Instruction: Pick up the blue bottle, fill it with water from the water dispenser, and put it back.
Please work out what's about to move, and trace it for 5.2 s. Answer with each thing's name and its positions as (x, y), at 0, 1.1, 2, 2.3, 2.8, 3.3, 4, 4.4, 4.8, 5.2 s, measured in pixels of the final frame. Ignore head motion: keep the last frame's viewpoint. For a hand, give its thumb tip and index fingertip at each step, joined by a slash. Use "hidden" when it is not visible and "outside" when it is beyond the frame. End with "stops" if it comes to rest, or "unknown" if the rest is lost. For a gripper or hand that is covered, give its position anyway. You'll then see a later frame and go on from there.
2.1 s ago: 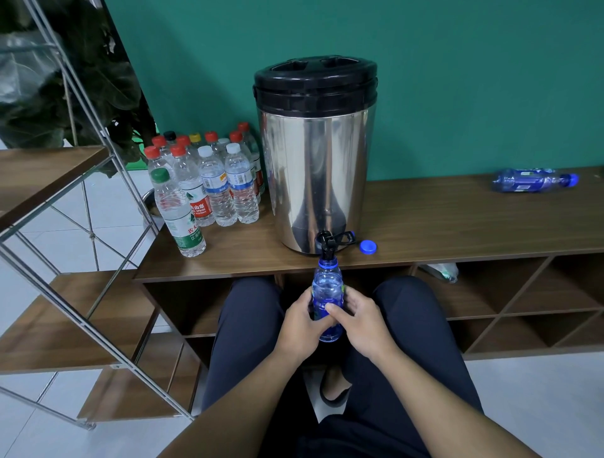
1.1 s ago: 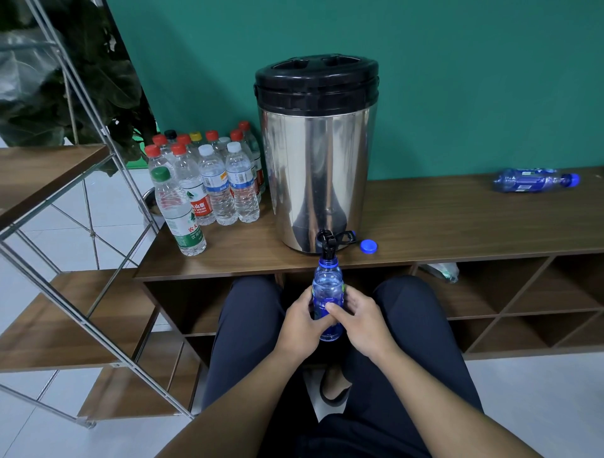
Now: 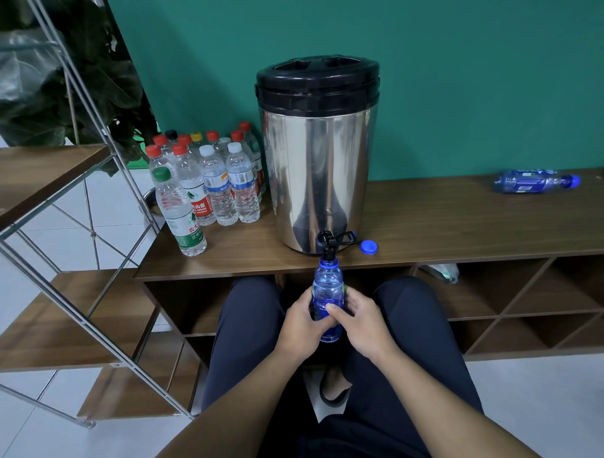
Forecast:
blue plastic bottle: (328, 299) (327, 297) (326, 297) (325, 296) (326, 298) (328, 303) (330, 305) (312, 286) (271, 267) (243, 254)
blue bottle cap: (369, 247) (369, 247) (369, 247) (369, 247) (369, 247) (366, 250) (338, 269) (317, 246) (264, 224) (235, 214)
black dispenser tap lever: (345, 239) (345, 239) (345, 233) (330, 232) stops
left hand: (339, 315)/(334, 290) (340, 314)/(329, 286) (338, 313)/(326, 285) (337, 314)/(326, 286) (337, 317)/(325, 291) (336, 324)/(327, 298) (340, 329)/(330, 294) (318, 310)/(313, 276) (284, 290)/(275, 252) (255, 277)/(244, 240)
right hand: (330, 307)/(327, 288) (353, 248)/(349, 252) (339, 230)/(337, 235) (332, 224)/(337, 242) (364, 252)/(381, 233) (362, 255)/(370, 250) (342, 274)/(328, 264) (313, 253)/(323, 248) (266, 236)/(249, 197) (246, 214)/(237, 212)

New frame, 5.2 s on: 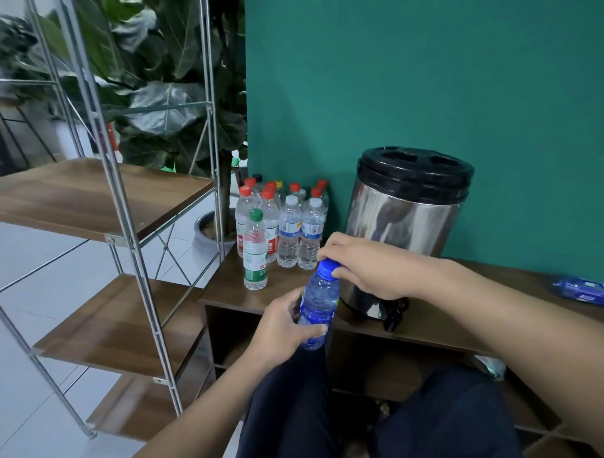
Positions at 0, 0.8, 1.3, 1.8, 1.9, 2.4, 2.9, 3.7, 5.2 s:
blue plastic bottle: (319, 305) (297, 268) (297, 260) stops
blue bottle cap: (328, 269) (300, 235) (299, 230) stops
blue plastic bottle: (585, 292) (585, 292) (585, 292) (585, 292) (585, 292) (585, 292) (585, 292) (587, 296) (446, 316)
left hand: (325, 329)/(320, 291) (303, 285)/(298, 260) (303, 277)/(296, 248) (302, 273)/(304, 268) (322, 268)/(327, 273) (531, 299)/(547, 313) (582, 293)/(571, 282) (592, 292)/(582, 283) (481, 342)/(457, 309)
right hand: (335, 270)/(325, 265) (294, 270)/(302, 255) (297, 269)/(303, 243) (314, 271)/(318, 254) (338, 265)/(338, 261) (557, 300)/(552, 301) outside (599, 290)/outside (466, 247)/(521, 279)

